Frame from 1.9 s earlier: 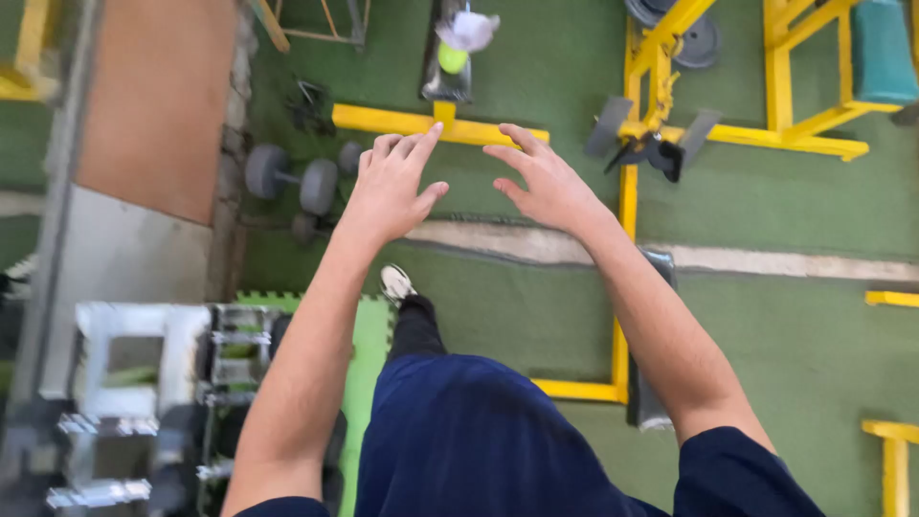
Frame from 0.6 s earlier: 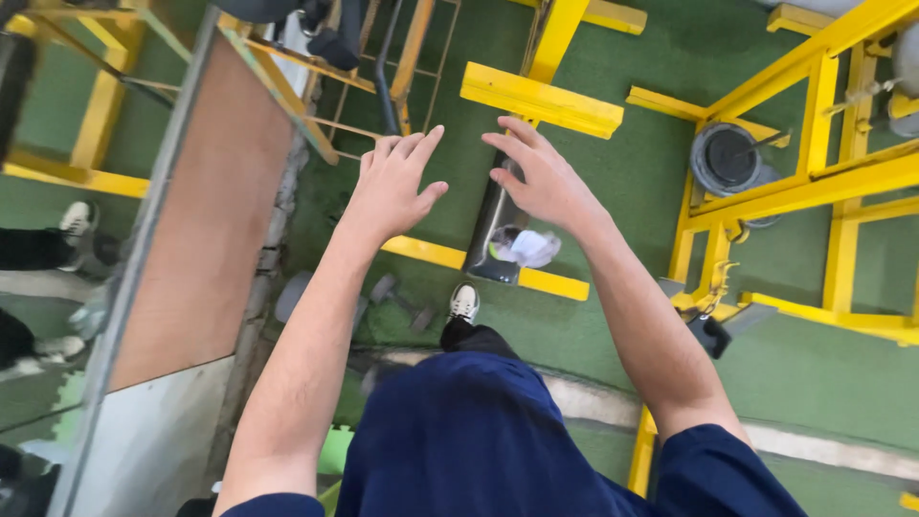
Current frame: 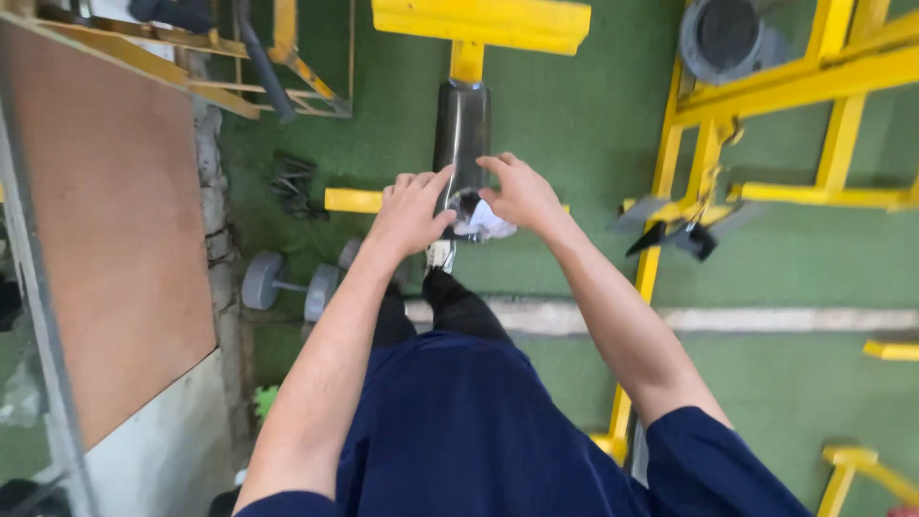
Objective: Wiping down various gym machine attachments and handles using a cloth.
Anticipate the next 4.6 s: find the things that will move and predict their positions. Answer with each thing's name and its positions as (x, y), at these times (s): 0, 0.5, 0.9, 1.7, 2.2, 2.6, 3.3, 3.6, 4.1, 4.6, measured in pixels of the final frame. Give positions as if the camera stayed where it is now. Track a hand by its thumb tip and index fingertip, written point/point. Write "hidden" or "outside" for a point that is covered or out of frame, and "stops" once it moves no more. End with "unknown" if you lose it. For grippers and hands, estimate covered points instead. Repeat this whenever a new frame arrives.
white patterned cloth: (484, 215) (491, 190) (490, 168) (485, 106) (493, 141) (485, 160) (496, 144) (453, 85) outside outside
left hand: (451, 219)/(448, 166) (476, 201)/(479, 167) (459, 181)/(464, 146) (434, 163)/(435, 126) (456, 175)/(456, 145) (462, 177)/(458, 149) (453, 181)/(443, 151) (403, 131)/(378, 80) outside outside
right hand: (484, 196)/(479, 161) (504, 207)/(503, 174) (514, 174)/(513, 160) (489, 123)/(511, 109) (490, 160)/(512, 144) (487, 170)/(502, 165) (507, 141)/(513, 147) (465, 83)/(468, 79) outside outside

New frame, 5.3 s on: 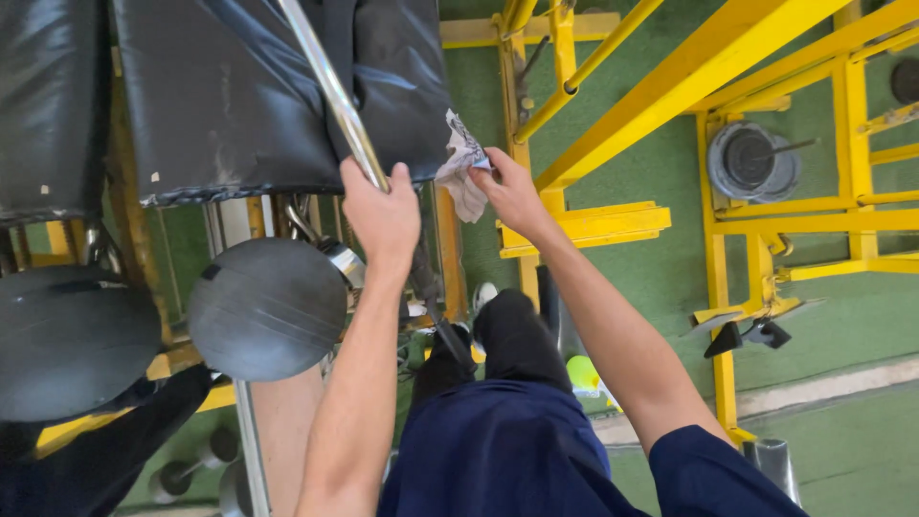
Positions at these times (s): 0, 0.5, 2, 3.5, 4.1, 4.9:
white patterned cloth: (462, 168) (408, 99) (559, 106) (612, 86) (578, 172) (574, 165)
chrome lat pulldown bar with black grips: (316, 57) (315, 23) (582, 115) (635, 115) (631, 126) (649, 134)
left hand: (402, 164)/(372, 160) (400, 170)/(374, 159) (599, 247)/(579, 149) (655, 119)/(625, 57) (723, 98)/(695, 102) (733, 153)/(697, 150)
right hand: (472, 171)/(472, 161) (420, 90)/(400, 85) (540, 105)/(538, 97) (636, 98)/(602, 87) (585, 130)/(570, 112) (547, 173)/(562, 138)

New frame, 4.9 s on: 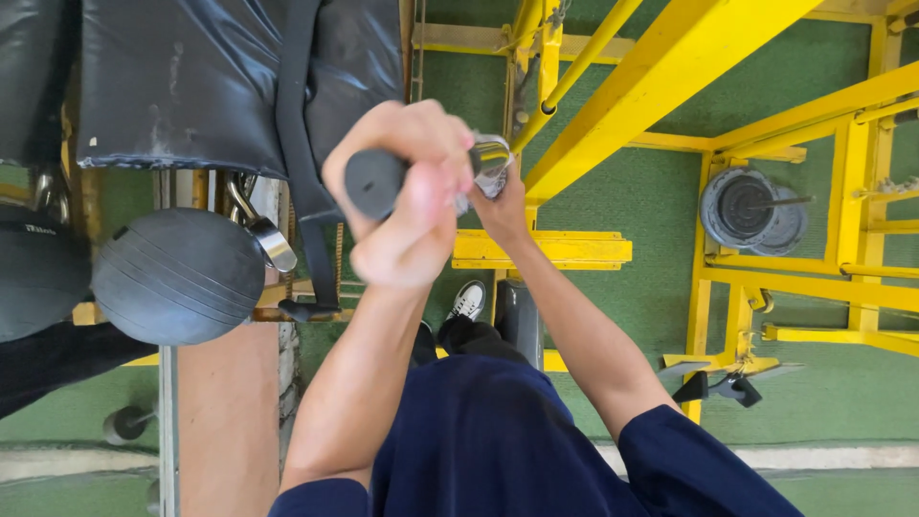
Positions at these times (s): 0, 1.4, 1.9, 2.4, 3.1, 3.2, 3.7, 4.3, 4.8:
white patterned cloth: (491, 175) (492, 162) (499, 154) (497, 100) (487, 160) (493, 160) (541, 289) (519, 282) (540, 271)
chrome lat pulldown bar with black grips: (481, 152) (465, 140) (475, 125) (437, 47) (420, 48) (420, 45) (413, 50) (428, 43) (399, 19)
left hand: (430, 187)/(438, 178) outside/(415, 47) (427, 107)/(477, 68) (483, 134)/(477, 92) (467, 128)/(479, 105) (469, 124)/(482, 110) (456, 121)/(477, 116) (445, 76)/(467, 69) (488, 130)/(466, 92)
right hand: (462, 180)/(482, 145) (484, 176)/(492, 142) (491, 160)/(501, 140) (482, 123)/(495, 78) (475, 183)/(498, 127) (483, 199)/(515, 136) (522, 282)/(537, 253) (501, 292)/(539, 254) (527, 280)/(539, 248)

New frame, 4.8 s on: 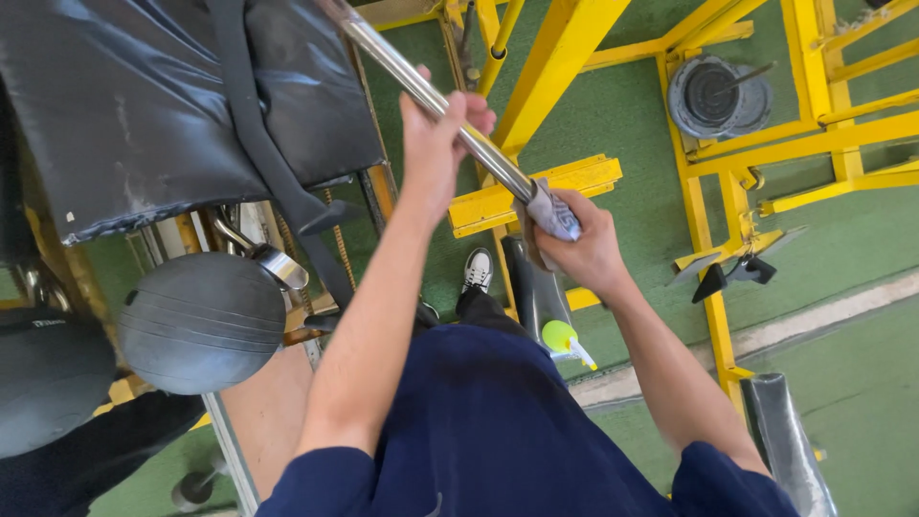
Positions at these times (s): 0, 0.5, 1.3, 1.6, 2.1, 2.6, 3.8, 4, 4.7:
white patterned cloth: (549, 218) (520, 188) (566, 235) (487, 186) (494, 150) (462, 205) (469, 58) (484, 54) (519, 71)
chrome lat pulldown bar with black grips: (342, 14) (258, 17) (255, 25) (257, 26) (293, 77) (296, 59) outside outside (473, 8)
left hand: (459, 97)/(425, 68) (445, 106)/(430, 116) (433, 117)/(414, 124) (444, 124)/(425, 127) (381, 136)/(395, 82) (419, 108)/(400, 78) outside outside (474, 39)/outside
right hand: (538, 231)/(540, 197) (510, 220)/(519, 164) (559, 268)/(557, 220) (481, 204)/(492, 175) (520, 157)/(503, 136) (472, 214)/(464, 186) outside outside (514, 3)/outside

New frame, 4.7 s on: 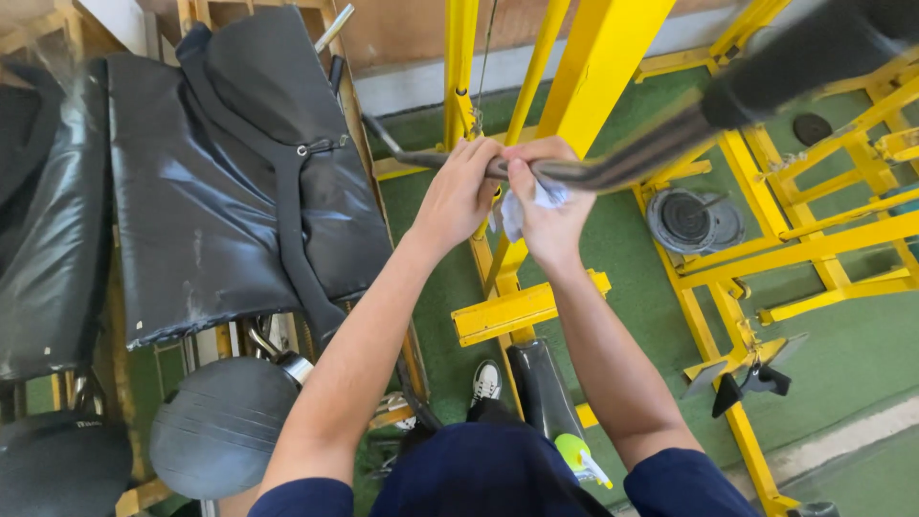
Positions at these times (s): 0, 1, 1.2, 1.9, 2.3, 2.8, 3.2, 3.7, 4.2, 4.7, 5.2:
white patterned cloth: (523, 204) (488, 179) (491, 173) (488, 130) (475, 157) (494, 166) (498, 166) (497, 169) (497, 168) (460, 183) (338, 246)
chrome lat pulldown bar with black grips: (484, 165) (480, 177) (485, 167) (488, 138) (474, 160) (494, 166) (497, 166) (483, 160) (480, 148) (475, 134) (475, 134)
left hand: (486, 183)/(502, 156) (479, 203)/(482, 184) (479, 202)/(482, 166) (492, 160)/(479, 148) (476, 176)/(471, 170) (493, 169)/(493, 158) (503, 176)/(504, 158) (499, 181)/(489, 153) (482, 177)/(475, 155) (437, 172)/(432, 156) (319, 272)/(287, 251)
right hand: (514, 162)/(518, 159) (475, 175)/(478, 159) (480, 172)/(487, 161) (484, 124)/(494, 111) (474, 150)/(481, 139) (494, 159)/(511, 148) (496, 160)/(507, 148) (494, 164)/(502, 153) (494, 161)/(502, 151) (453, 172)/(456, 161) (339, 247)/(344, 228)

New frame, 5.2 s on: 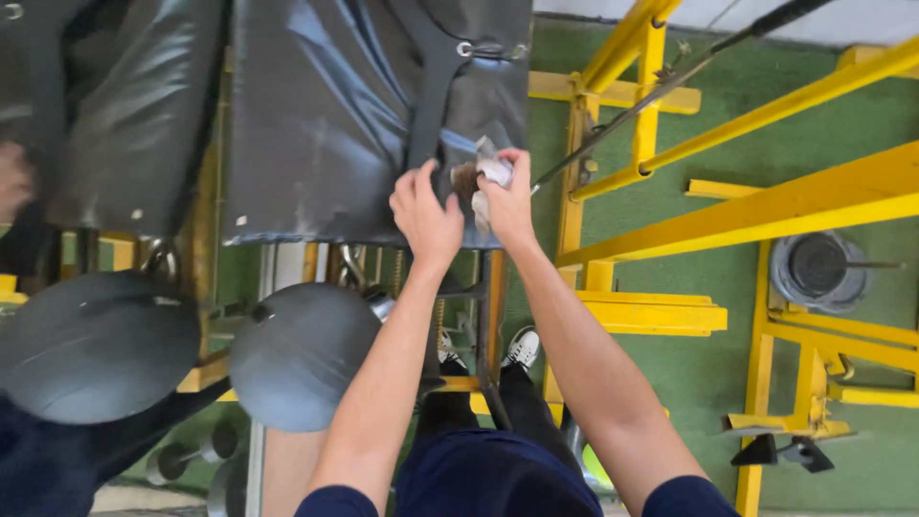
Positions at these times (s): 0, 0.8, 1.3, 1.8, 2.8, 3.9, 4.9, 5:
white patterned cloth: (482, 178) (528, 282) (471, 196) (404, 184) (556, 188) (532, 291) (552, 233) (534, 232)
black wide-grip cable attachment: (442, 55) (451, 54) (448, 84) (415, 85) (601, 102) (570, 233) (584, 158) (567, 158)
left hand: (452, 199)/(430, 162) (510, 302)/(499, 283) (556, 287)/(541, 279) (492, 286)/(474, 275) (665, 337)/(648, 316) (707, 302)/(669, 291) (722, 462)/(699, 447) (708, 469)/(686, 451)
right hand: (483, 179)/(498, 159) (542, 273)/(539, 268) (514, 170)/(475, 170) (407, 176)/(396, 142) (573, 182)/(586, 129) (620, 256)/(600, 251) (578, 233)/(587, 173) (559, 233)/(561, 173)

